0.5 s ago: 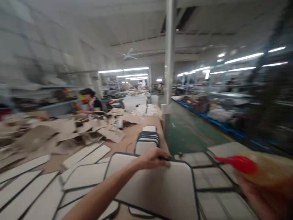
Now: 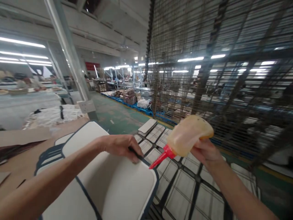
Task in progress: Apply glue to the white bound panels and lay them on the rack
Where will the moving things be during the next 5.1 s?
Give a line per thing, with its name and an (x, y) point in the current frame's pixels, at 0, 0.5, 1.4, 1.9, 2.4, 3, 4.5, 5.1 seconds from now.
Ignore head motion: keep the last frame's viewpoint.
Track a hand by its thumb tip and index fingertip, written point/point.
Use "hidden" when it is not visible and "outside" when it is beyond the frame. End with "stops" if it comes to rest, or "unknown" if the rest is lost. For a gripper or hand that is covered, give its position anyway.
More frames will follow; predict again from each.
glue bottle with red nozzle: (188, 136) (193, 140) (189, 143) (188, 144) (182, 149) (176, 150) (168, 143) (164, 145)
white panel with dark binding: (112, 180) (118, 182) (91, 196) (80, 206) (68, 215) (68, 208) (101, 178) (101, 182)
left hand: (140, 166)/(144, 165) (148, 178)/(155, 178) (128, 173)/(135, 171) (116, 163)/(113, 172) (113, 160)/(118, 165) (104, 154)/(108, 159) (103, 141)/(106, 141) (105, 137)/(103, 140)
right hand: (194, 140)/(186, 122) (195, 142)/(190, 128) (194, 148)/(187, 125) (191, 148)/(190, 128) (184, 154)/(181, 136) (177, 155)/(174, 137) (168, 145)/(173, 133) (163, 147)/(169, 131)

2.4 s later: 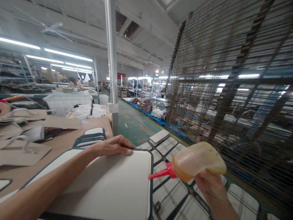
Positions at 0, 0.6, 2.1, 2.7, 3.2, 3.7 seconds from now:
glue bottle with red nozzle: (196, 161) (189, 163) (182, 153) (178, 154) (176, 157) (174, 161)
white panel with dark binding: (101, 183) (97, 181) (118, 169) (117, 173) (117, 173) (118, 171)
left hand: (134, 154)/(136, 160) (126, 148)/(127, 153) (125, 138)/(126, 139) (126, 135)/(123, 137) (128, 132)/(123, 135) (127, 130)/(123, 133)
right hand: (198, 166)/(196, 149) (190, 167)/(188, 150) (182, 155)/(188, 145) (177, 155)/(184, 142) (176, 159)/(182, 142) (172, 164)/(180, 146)

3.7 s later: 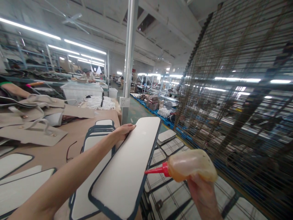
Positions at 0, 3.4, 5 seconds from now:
glue bottle with red nozzle: (190, 166) (191, 167) (225, 157)
white panel with dark binding: (128, 165) hidden (141, 155)
right hand: (189, 169)/(196, 151) (199, 168)/(194, 164) (230, 161)/(231, 150)

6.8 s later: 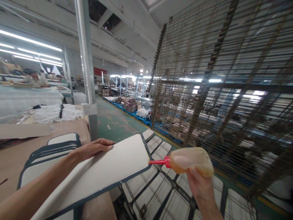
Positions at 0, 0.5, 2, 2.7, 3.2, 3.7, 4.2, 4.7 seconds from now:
glue bottle with red nozzle: (190, 161) (186, 159) (171, 164) (167, 170) (162, 174) (162, 144) (161, 141) (176, 143)
white panel with dark binding: (98, 172) (108, 172) (113, 176) (118, 169) (118, 164) (118, 167) (120, 165) (136, 164)
left hand: (115, 149)/(121, 150) (117, 150)/(122, 151) (121, 146)/(122, 150) (122, 143)/(121, 146) (122, 141)/(120, 143) (122, 142)/(118, 144) (124, 145)/(127, 139) (138, 149)/(140, 144)
right hand: (190, 163)/(194, 151) (185, 160)/(193, 153) (172, 165)/(175, 157) (167, 171)/(169, 163) (162, 178)/(166, 163) (162, 146)/(168, 140) (160, 143)/(167, 138) (174, 146)/(181, 142)

